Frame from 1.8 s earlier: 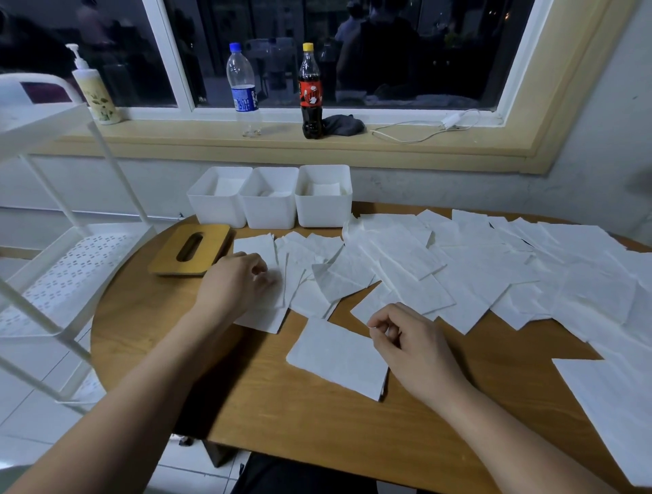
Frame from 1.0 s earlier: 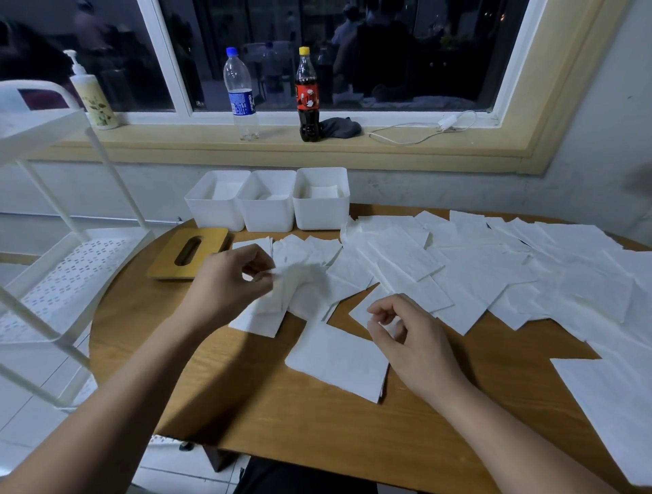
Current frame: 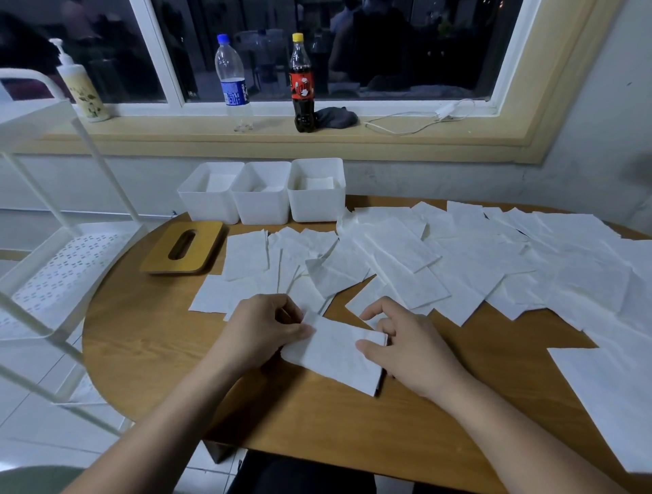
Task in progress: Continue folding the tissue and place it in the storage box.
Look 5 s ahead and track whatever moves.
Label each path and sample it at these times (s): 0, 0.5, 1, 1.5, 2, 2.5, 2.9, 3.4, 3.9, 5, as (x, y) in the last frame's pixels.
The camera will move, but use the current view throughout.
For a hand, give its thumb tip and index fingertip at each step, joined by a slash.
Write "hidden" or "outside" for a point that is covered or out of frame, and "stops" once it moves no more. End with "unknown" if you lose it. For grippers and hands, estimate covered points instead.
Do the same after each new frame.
white tissue: (255, 288) (255, 288) (260, 291) (288, 276) (336, 326) (335, 352) (336, 352) (334, 353) (334, 353) hidden
white tissue: hidden hidden hidden hidden hidden (270, 284) (270, 284) (271, 284) (272, 285) (345, 327)
left hand: (311, 326)/(300, 322) (279, 307)/(271, 299) (270, 298)/(261, 293) (280, 281)/(278, 284) (300, 287)/(301, 295) (310, 315)/(306, 315) (307, 317)/(300, 310) (274, 299)/(267, 298) (280, 303)/(267, 301) (321, 312)/(317, 305)
right hand: (358, 341)/(365, 320) (370, 331)/(371, 313) (367, 333)/(363, 328) (362, 328)/(364, 313) (368, 320)/(368, 312) (362, 345)/(366, 318) (366, 342)/(368, 308) (368, 330)/(366, 325) (367, 329)/(365, 329) (370, 307)/(374, 312)

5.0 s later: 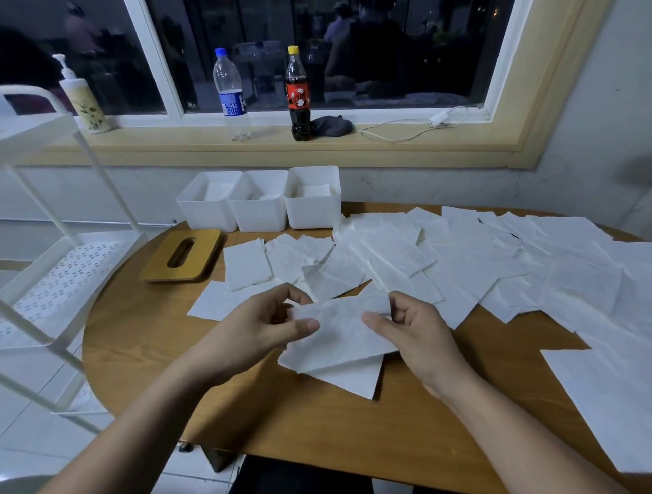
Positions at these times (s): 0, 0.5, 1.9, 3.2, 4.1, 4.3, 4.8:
white tissue: (338, 331) (330, 353) (332, 363) (332, 363) hidden hidden hidden
white tissue: (247, 264) (247, 264) (247, 260) (348, 314) (327, 354) (325, 361) (330, 357)
left hand: (316, 316)/(311, 310) (304, 319)/(297, 319) (253, 275)/(250, 277) (313, 305)/(307, 290) (302, 313)/(301, 317) (305, 323)/(299, 325) (311, 326)/(300, 320)
right hand: (363, 311)/(369, 316) (361, 343)/(371, 322) (365, 329)/(369, 328) (374, 309)/(372, 304) (362, 330)/(364, 312) (364, 338)/(364, 319) (369, 334)/(375, 313)

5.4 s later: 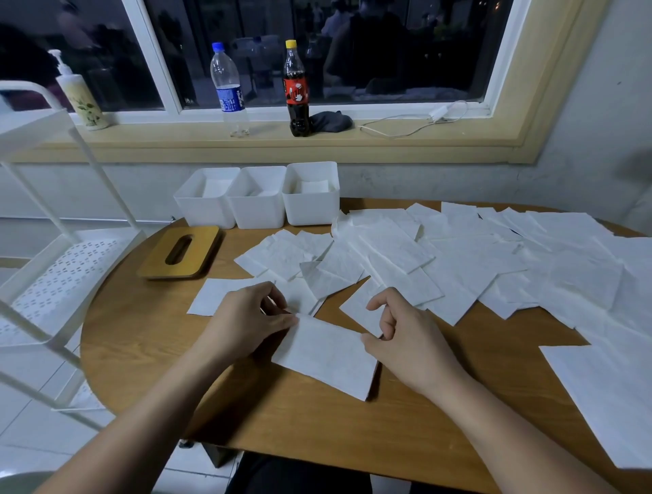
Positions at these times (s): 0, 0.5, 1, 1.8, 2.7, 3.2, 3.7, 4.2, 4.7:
white tissue: (219, 294) (227, 289) (319, 301) (328, 351) (324, 354) (345, 356) stops
white tissue: (332, 271) (332, 271) (332, 271) (332, 271) (332, 271) (332, 271) (327, 265) (326, 248) (322, 264)
stack of folded white tissues: (326, 358) (326, 358) (326, 358) (326, 358) (324, 358) (345, 358) stops
left hand: (296, 316)/(285, 307) (254, 309)/(253, 306) (298, 296)/(297, 288) (296, 320)/(292, 318) (293, 329)/(290, 318) (300, 284)/(292, 283) (313, 265)/(299, 265) (312, 248)/(309, 247) (314, 251)/(305, 251)
right hand: (365, 333)/(372, 311) (364, 328)/(365, 327) (347, 326)/(360, 282) (359, 332)/(361, 305) (361, 340)/(358, 310) (372, 305)/(369, 295) (373, 289)/(371, 283) (371, 289)/(373, 270) (357, 288)/(377, 246)

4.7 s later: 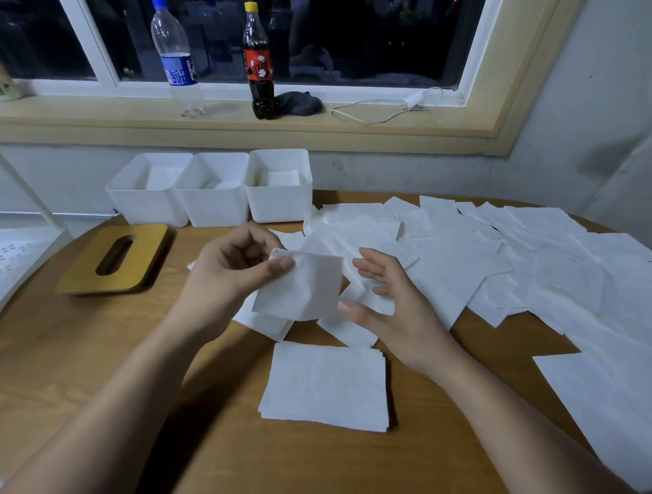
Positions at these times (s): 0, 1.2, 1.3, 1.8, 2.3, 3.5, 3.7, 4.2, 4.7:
white tissue: (300, 285) (326, 386) (326, 385) (327, 385) (327, 385) hidden hidden hidden hidden
white tissue: (399, 297) (399, 297) (399, 297) (385, 291) (375, 296) (332, 372) (327, 382) stops
left hand: (287, 262)/(275, 261) (290, 365)/(283, 344) (288, 361)/(280, 340) (301, 295)/(298, 297) (322, 304)/(321, 270) (297, 339)/(290, 337) (297, 350)/(286, 346) (283, 329)/(279, 324) (267, 278)/(261, 275)
right hand: (340, 305)/(360, 252) (366, 379)/(365, 349) (369, 367)/(370, 342) (388, 316)/(393, 314) (388, 299)/(389, 306) (363, 354)/(366, 341) (362, 367)/(367, 351) (362, 356)/(366, 329) (364, 328)/(367, 323)

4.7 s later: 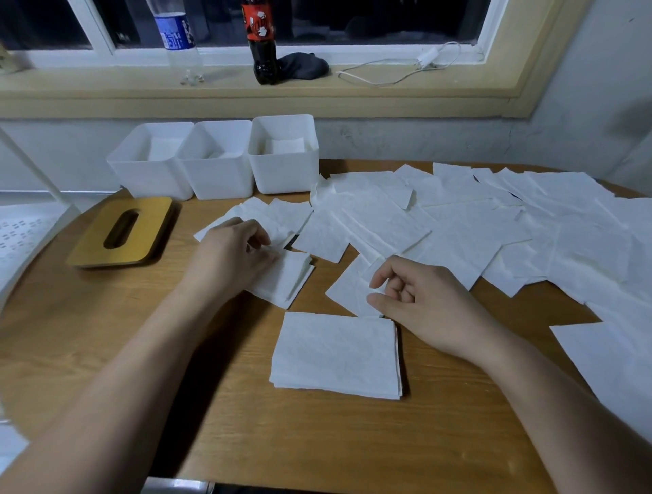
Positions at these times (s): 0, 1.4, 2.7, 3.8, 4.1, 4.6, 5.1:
white tissue: (257, 224) (343, 261) (338, 344) (349, 353) stops
layered white tissues: (280, 277) (280, 277) (280, 277) (285, 273) (293, 257) (367, 227) (366, 270)
left hand: (273, 249)/(267, 246) (309, 273)/(314, 251) (305, 331)/(297, 313) (279, 291)/(282, 280) (283, 255)/(282, 256) (297, 223)/(300, 221) (314, 271)/(309, 263)
right hand: (373, 298)/(376, 292) (351, 306)/(351, 251) (372, 344)/(369, 311) (371, 295)/(380, 294) (371, 290)/(376, 266) (380, 269)/(377, 252) (383, 279)/(390, 258)

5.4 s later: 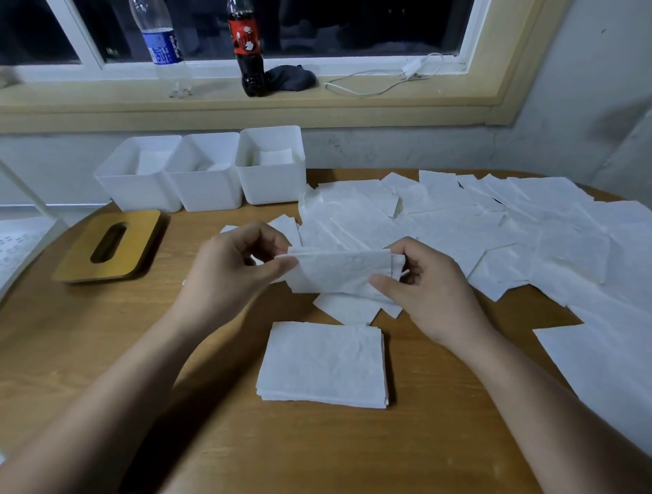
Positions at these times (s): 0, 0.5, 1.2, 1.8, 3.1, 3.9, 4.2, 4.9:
layered white tissues: (341, 272) (333, 274) (343, 279) (341, 278) (322, 324) (323, 364) (322, 364) (321, 371)
left hand: (289, 259)/(282, 257) (286, 261)/(280, 253) (301, 254)/(292, 257) (305, 250)/(299, 249) (300, 278)/(305, 282) (303, 326)/(305, 323) (301, 345)/(298, 324) (296, 351)/(303, 331)
right hand: (372, 277)/(379, 271) (389, 267)/(373, 248) (394, 269)/(370, 257) (384, 272)/(365, 264) (370, 303)/(373, 300) (366, 355)/(373, 329) (366, 357)/(373, 331) (359, 365)/(359, 327)

